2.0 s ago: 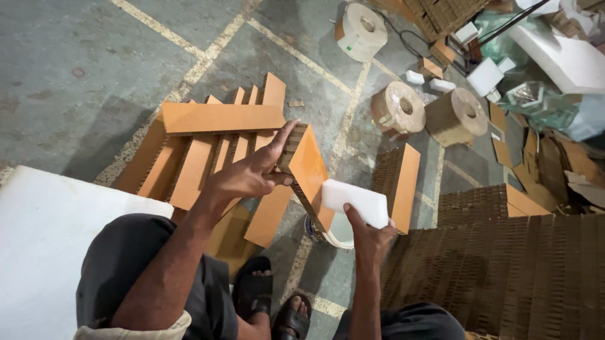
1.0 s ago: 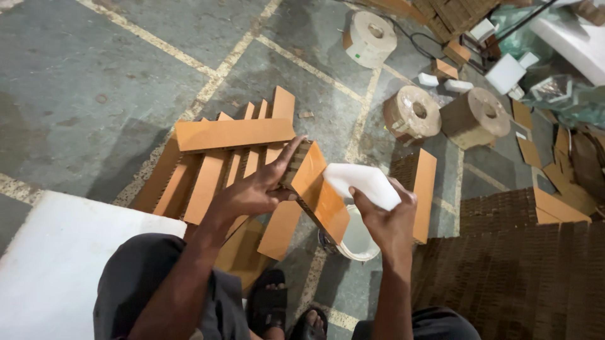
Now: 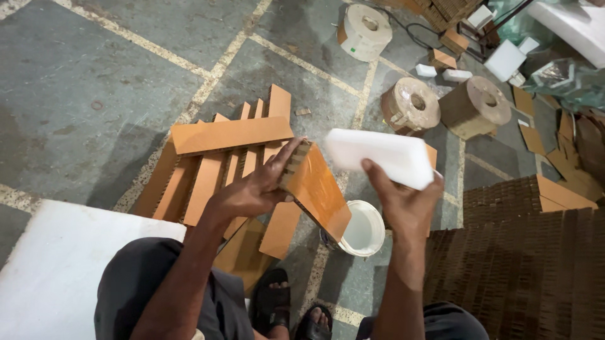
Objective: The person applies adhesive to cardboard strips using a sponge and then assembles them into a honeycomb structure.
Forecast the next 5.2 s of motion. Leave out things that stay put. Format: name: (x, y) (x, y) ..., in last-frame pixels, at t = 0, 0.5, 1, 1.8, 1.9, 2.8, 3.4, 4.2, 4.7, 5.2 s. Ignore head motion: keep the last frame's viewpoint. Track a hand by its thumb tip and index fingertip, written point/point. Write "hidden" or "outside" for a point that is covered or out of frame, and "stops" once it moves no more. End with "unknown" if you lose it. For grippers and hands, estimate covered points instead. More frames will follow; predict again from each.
white foam sponge: (380, 157) (355, 171) (357, 186) (362, 226) (359, 228) (344, 200) (367, 218) (362, 182) (367, 208) (363, 165)
right hand: (364, 165)/(379, 154) (349, 178)/(360, 168) (350, 193)/(363, 184) (355, 229)/(360, 216) (349, 232)/(357, 218) (334, 198)/(346, 184) (360, 221)/(374, 213) (355, 189)/(366, 180) (360, 209)/(371, 204) (355, 168)/(367, 159)

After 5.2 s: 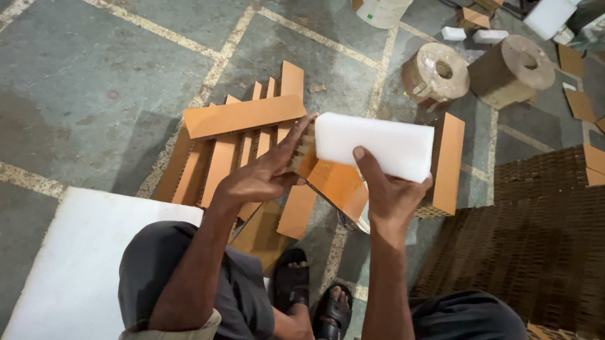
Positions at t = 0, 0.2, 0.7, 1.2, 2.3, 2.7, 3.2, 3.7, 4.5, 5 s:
white foam sponge: (374, 145) (359, 171) (365, 197) (365, 152) (387, 208) (371, 177) (383, 195) (413, 211) (396, 224) (396, 224)
orange honeycomb cardboard strip: (333, 179) (331, 190) (327, 160) (333, 177) (329, 162) (322, 159) (328, 157) (327, 163) (312, 106) (362, 126)
left hand: (306, 183)/(310, 113) (302, 182)/(310, 113) (301, 185)/(312, 113) (301, 185)/(309, 115) (303, 179)/(301, 108) (309, 185)/(307, 112) (295, 167)/(299, 108) (299, 180)/(296, 110) (272, 137)/(236, 61) (318, 161)/(281, 109)
right hand: (365, 149)/(378, 139) (355, 176)/(368, 164) (354, 198)/(365, 180) (352, 159)/(374, 150) (379, 205)/(383, 207) (363, 179)/(373, 174) (376, 198)/(382, 195) (412, 212)/(418, 213) (353, 195)/(347, 187) (360, 154)/(345, 132)

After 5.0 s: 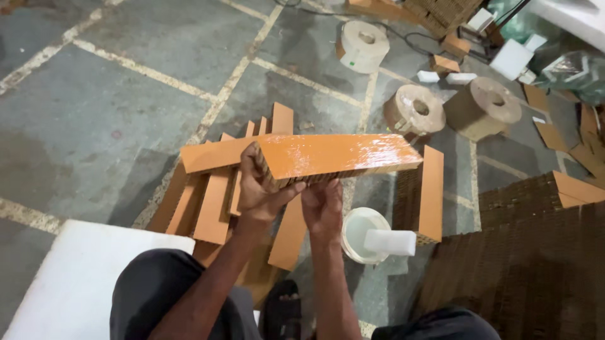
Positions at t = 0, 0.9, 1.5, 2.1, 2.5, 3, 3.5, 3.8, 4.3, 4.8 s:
orange honeycomb cardboard strip: (336, 157) (308, 212) (302, 207) (303, 207) (302, 206) (281, 123) (284, 162) (286, 172) (289, 167) (297, 146)
orange honeycomb cardboard strip: (289, 231) (289, 231) (281, 200) (278, 203) (280, 201) (257, 137) (267, 196) (268, 206) (279, 196) (307, 181)
left hand: (300, 188)/(266, 147) (273, 209)/(267, 213) (277, 213)/(278, 220) (287, 217)/(286, 224) (297, 224)/(291, 219) (272, 169)/(273, 155) (162, 127)/(175, 119) (175, 131)/(178, 118) (179, 131)/(198, 121) (201, 142)/(205, 137)
right hand: (336, 181)/(322, 163) (286, 233)/(299, 229) (277, 231)/(295, 227) (278, 232)/(303, 231) (283, 235)/(298, 232) (321, 201)/(335, 180) (344, 209)/(358, 183) (353, 213)/(364, 184) (364, 213)/(374, 181) (411, 185)/(439, 158)

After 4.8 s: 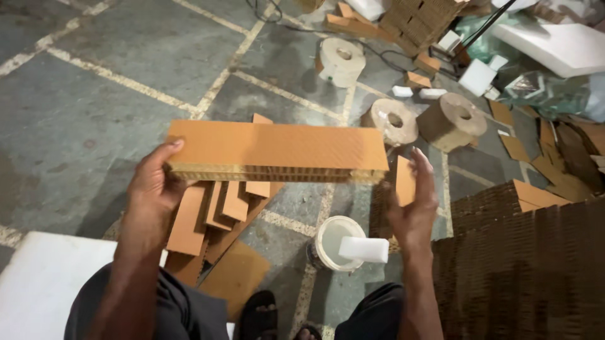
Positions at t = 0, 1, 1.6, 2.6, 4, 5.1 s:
orange honeycomb cardboard strip: (277, 148) (293, 169) (333, 169) (345, 167) (340, 167) (317, 181)
orange honeycomb cardboard strip: (277, 177) (297, 185) (321, 193) (332, 192) (328, 193) (308, 162)
left hand: (179, 143)/(184, 139) (195, 180)/(197, 138) (215, 188)/(199, 134) (218, 188)/(205, 132) (220, 185)/(207, 129) (214, 141)/(211, 143)
right hand: (385, 184)/(410, 157) (395, 217)/(411, 184) (412, 219)/(421, 198) (420, 211)/(429, 190) (417, 213)/(423, 195) (424, 168)/(416, 171)

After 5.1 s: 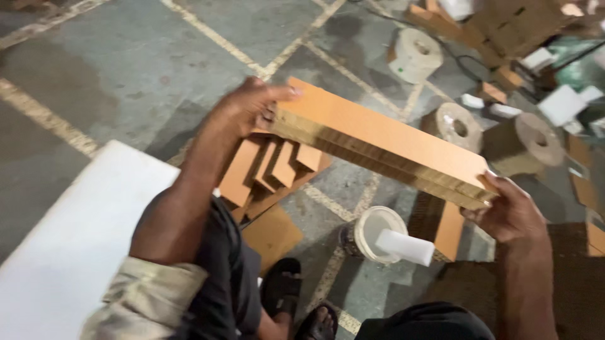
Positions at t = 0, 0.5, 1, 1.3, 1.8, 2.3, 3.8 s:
orange honeycomb cardboard strip: (378, 162) (348, 145) (344, 144) (348, 148) (354, 150) (358, 150) (382, 172)
orange honeycomb cardboard strip: (385, 138) (360, 125) (358, 118) (362, 120) (365, 121) (367, 121) (393, 143)
left hand: (296, 98)/(288, 101) (296, 74)/(295, 81) (281, 68)/(281, 72) (282, 66)/(281, 67) (283, 68)/(281, 70) (288, 68)/(288, 71) (298, 79)/(293, 82)
right hand: (491, 176)/(478, 177) (463, 175)/(447, 181) (477, 176)/(460, 176) (481, 176)/(465, 170) (486, 177)/(466, 172) (486, 180)/(468, 174) (490, 192)/(474, 198)

